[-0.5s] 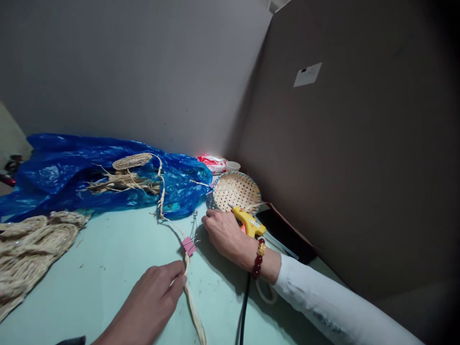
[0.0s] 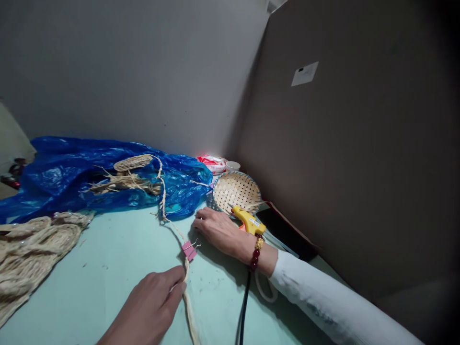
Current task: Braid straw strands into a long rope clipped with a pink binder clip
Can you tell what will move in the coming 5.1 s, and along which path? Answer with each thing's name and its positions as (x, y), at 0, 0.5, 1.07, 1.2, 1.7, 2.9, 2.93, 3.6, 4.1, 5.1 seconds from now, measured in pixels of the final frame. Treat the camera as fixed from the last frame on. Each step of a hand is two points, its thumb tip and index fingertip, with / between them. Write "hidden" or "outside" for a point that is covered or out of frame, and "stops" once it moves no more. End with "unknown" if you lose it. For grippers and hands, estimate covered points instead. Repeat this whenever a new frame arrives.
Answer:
braided straw rope: (175, 231) (176, 227) (175, 214) (175, 213) (174, 216) (174, 219) (174, 219) (180, 222) (182, 221) (186, 223)
pink binder clip: (189, 250) (188, 244) (188, 226) (188, 226) (187, 227) (187, 233) (188, 233) (194, 233) (196, 230) (200, 231)
small teal binder clip: (195, 228) (203, 227) (200, 214) (198, 210) (197, 216) (197, 221) stops
left hand: (186, 276)/(185, 299) (180, 266)/(173, 288) (182, 244)/(176, 261) (182, 244)/(176, 261) (179, 248)/(179, 263) (187, 254)/(177, 271) (188, 255)/(176, 271) (197, 260)/(191, 278) (191, 270)/(188, 290) (203, 242)/(199, 261)
right hand: (199, 228)/(200, 234) (211, 225)/(210, 231) (203, 207)/(205, 212) (203, 205)/(202, 210) (205, 210)/(202, 215) (204, 222)/(203, 226) (205, 224)/(203, 228) (203, 260)/(197, 271) (202, 258)/(198, 267) (205, 265)/(197, 273)

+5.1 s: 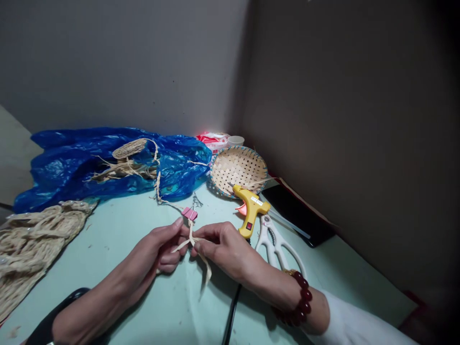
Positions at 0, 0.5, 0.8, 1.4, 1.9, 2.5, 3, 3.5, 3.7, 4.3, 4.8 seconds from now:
left hand: (192, 225)/(189, 244) (196, 240)/(187, 254) (197, 240)/(188, 252) (197, 249)/(193, 255) (187, 253)/(186, 272) (188, 250)/(187, 262) (193, 246)/(185, 259) (191, 246)/(186, 263) (194, 246)/(189, 261) (195, 248)/(192, 261) (191, 250)/(191, 266)
right hand: (197, 247)/(188, 255) (203, 252)/(203, 263) (194, 280)/(188, 279) (193, 245)/(190, 261) (197, 246)/(192, 257) (196, 248)/(191, 257) (202, 251)/(205, 267) (197, 284)/(189, 283) (180, 279)/(188, 271) (200, 248)/(201, 258) (192, 244)/(193, 265)

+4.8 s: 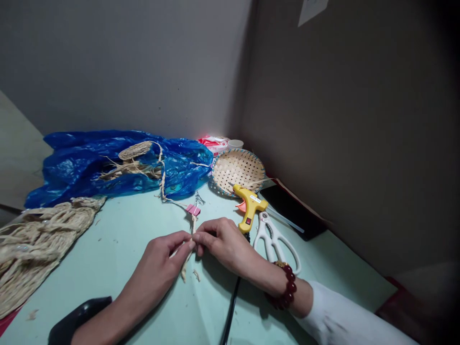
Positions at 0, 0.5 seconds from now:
left hand: (195, 240)/(195, 256) (195, 264)/(203, 270)

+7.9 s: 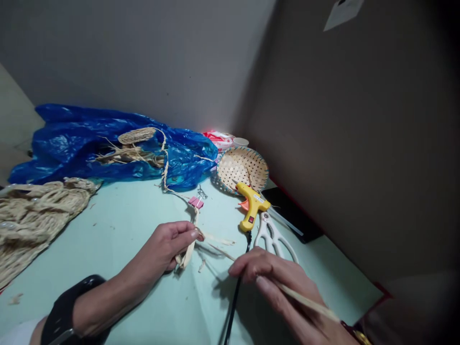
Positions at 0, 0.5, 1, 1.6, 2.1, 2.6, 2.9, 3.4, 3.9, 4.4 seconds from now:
long single straw strand: (266, 278) (220, 284) (201, 283) (185, 293) (187, 292) (181, 288) (178, 286) (171, 281) hidden hidden
left hand: (204, 228)/(201, 241) (203, 229)/(198, 242) (203, 231)/(196, 244) (201, 234)/(196, 249) (194, 239)/(190, 258) (200, 257)/(202, 271) (188, 260)/(199, 265) (208, 230)/(208, 240) (203, 235)/(199, 246) (204, 235)/(195, 248)

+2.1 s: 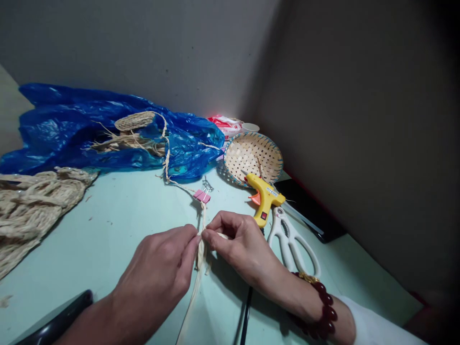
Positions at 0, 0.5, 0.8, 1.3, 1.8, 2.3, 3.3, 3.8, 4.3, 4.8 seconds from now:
long single straw strand: (192, 301) (185, 298) (181, 296) (173, 292) hidden hidden hidden hidden hidden (227, 303)
left hand: (200, 239)/(195, 259) (206, 260)/(208, 275) (194, 263)/(206, 266) (216, 229)/(215, 241) (210, 234)/(205, 247) (211, 235)/(201, 249) (200, 238)/(199, 260) (207, 237)/(201, 259) (206, 246)/(211, 254) (202, 233)/(202, 237)
right hand: (206, 234)/(208, 244) (206, 236)/(206, 244) (206, 236)/(204, 238) (209, 232)/(205, 243) (217, 237)/(213, 249) (216, 264)/(214, 280) (204, 233)/(202, 250) (210, 236)/(202, 252) (202, 235)/(196, 244) (212, 235)/(203, 252)

